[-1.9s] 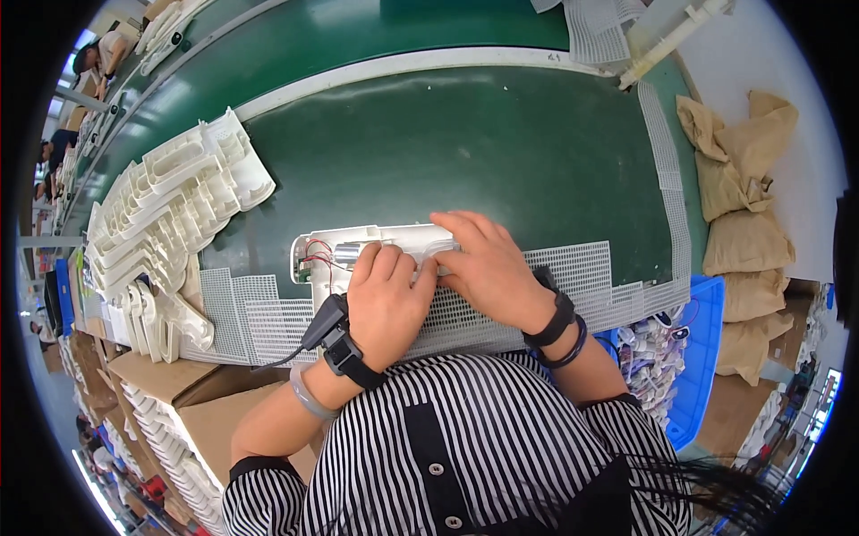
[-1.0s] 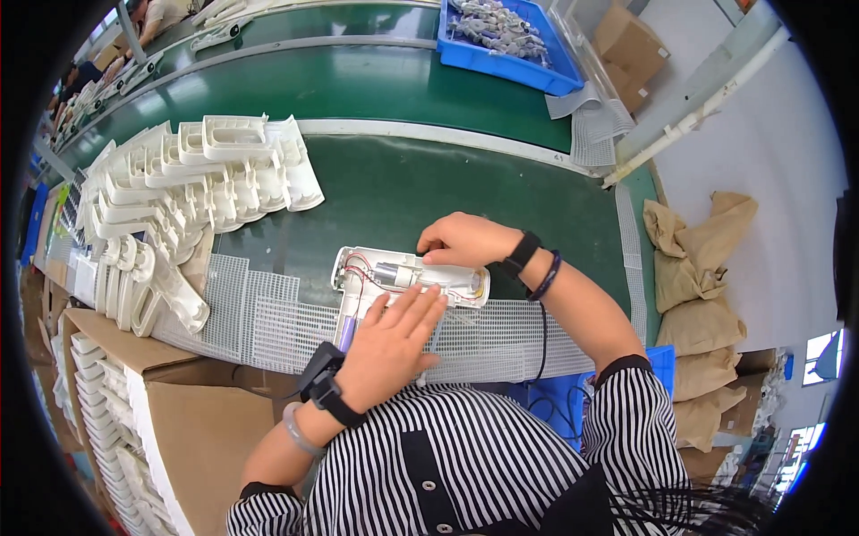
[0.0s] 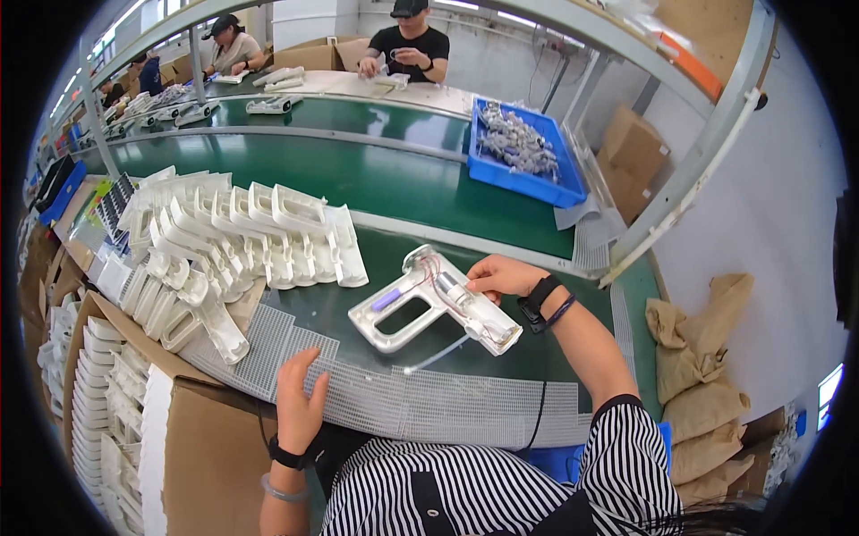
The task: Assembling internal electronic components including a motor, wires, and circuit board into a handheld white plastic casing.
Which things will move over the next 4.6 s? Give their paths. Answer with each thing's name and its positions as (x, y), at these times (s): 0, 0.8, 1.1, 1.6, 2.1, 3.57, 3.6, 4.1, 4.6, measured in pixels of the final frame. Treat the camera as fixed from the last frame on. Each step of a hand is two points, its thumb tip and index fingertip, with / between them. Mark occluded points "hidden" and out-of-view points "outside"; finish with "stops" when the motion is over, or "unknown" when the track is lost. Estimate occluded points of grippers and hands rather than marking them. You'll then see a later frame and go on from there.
white casing half fitted with motor and wires: (436, 295) (423, 347) stops
left hand: (326, 381)/(316, 353) (421, 363)/(408, 318) (422, 361)/(410, 318) (422, 354)/(407, 322) (416, 352)/(426, 327) (443, 385)/(457, 374) (442, 385)/(456, 375) (443, 389)/(451, 376) (447, 383)/(452, 376)
right hand: (466, 287)/(467, 294) (440, 337)/(440, 341) (441, 336)/(439, 340) (443, 342)/(440, 343) (442, 338)/(438, 340) (474, 396)/(469, 383) stops

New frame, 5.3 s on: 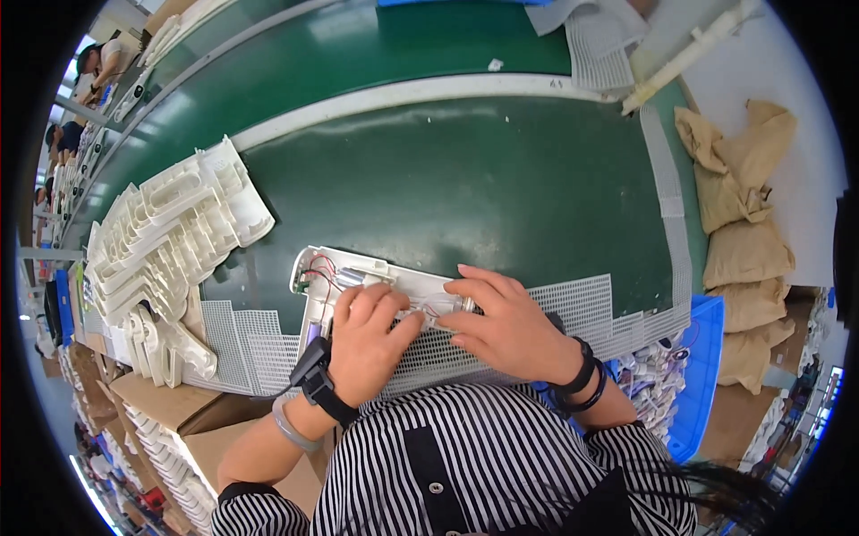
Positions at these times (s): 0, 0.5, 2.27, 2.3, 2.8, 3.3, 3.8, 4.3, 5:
white casing half fitted with motor and wires: (372, 287) (369, 290) outside outside outside stops
empty white plastic casing half: (225, 188) (225, 188) (225, 188) (225, 188) (225, 188) (234, 182) (371, 255) (398, 260) (448, 265)
left hand: (409, 335)/(420, 314) (306, 382)/(285, 356) (301, 275)/(279, 256) (302, 278)/(280, 259) (296, 308)/(266, 283) (298, 360)/(274, 337) (361, 374)/(353, 343) (382, 366)/(396, 346) (413, 374)/(429, 356)
right hand: (459, 343)/(449, 324) (420, 260)/(425, 244) outside outside (260, 58)/(278, 59) (276, 180)/(292, 183) (433, 220)/(437, 208) (674, 493)/(675, 498) (649, 334)/(667, 329)

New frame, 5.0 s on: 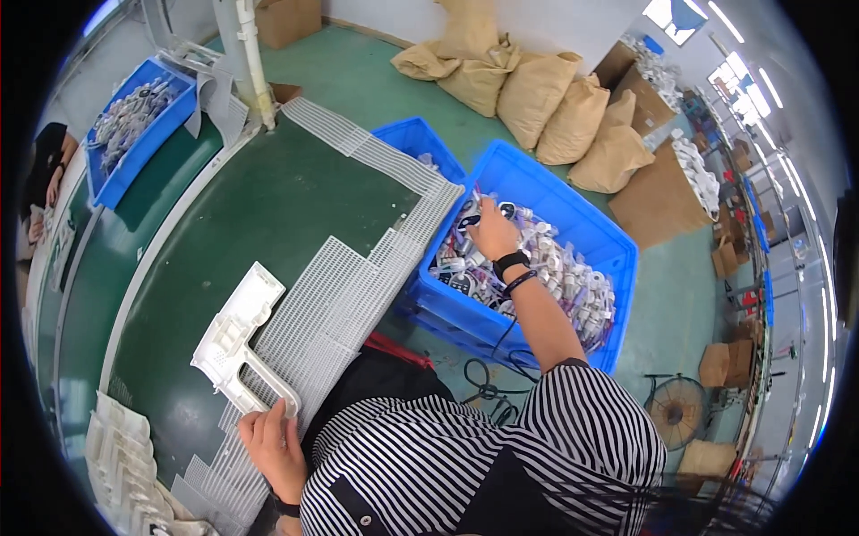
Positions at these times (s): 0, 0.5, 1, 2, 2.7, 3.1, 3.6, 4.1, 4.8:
empty white plastic casing half: (239, 338) (232, 339) (232, 337) (203, 384) stops
wired motor, circuit board and battery assembly: (472, 221) (515, 220) (551, 114) (173, 316) (120, 350) (121, 372) (135, 392) (136, 399) (250, 326)
left hand: (290, 426)/(278, 404) (291, 415)/(279, 396) (293, 418)/(283, 398) (160, 327)/(151, 297) (81, 324)/(100, 322) (87, 347)/(103, 346) (95, 374)/(109, 357) (95, 397)/(91, 364) (229, 357)/(249, 342)
right hand: (466, 228)/(477, 209) (546, 185)/(530, 195) (613, 39)/(586, 40) (172, 262)/(180, 288) (131, 312)/(124, 304) (134, 352)/(143, 347) (136, 350)/(139, 358) (137, 384)/(129, 381) (283, 303)/(272, 284)

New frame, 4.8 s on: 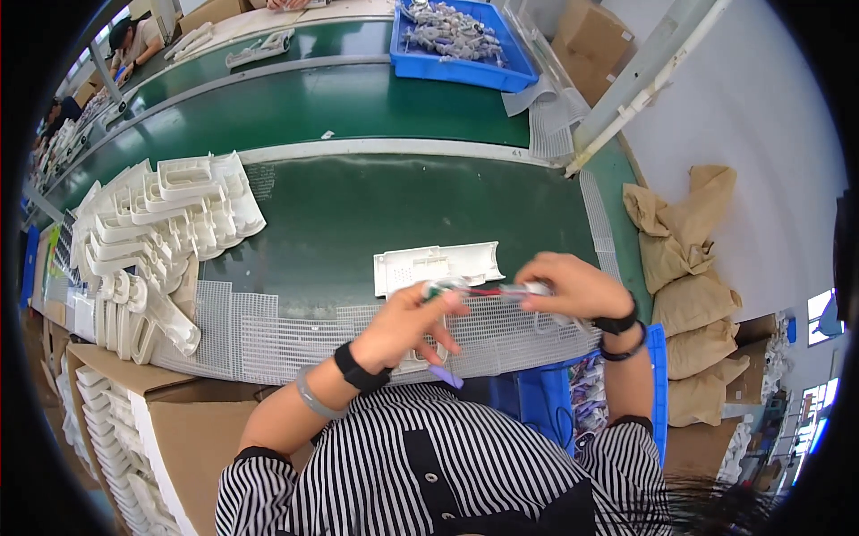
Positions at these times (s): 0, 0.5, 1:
wired motor, circuit board and battery assembly: (481, 291) (386, 284) (393, 292)
left hand: (454, 294)/(459, 296) (359, 279)/(369, 281) (364, 297)/(382, 297)
right hand: (523, 306)/(519, 284) (425, 296)/(420, 272) (431, 301)/(435, 283)

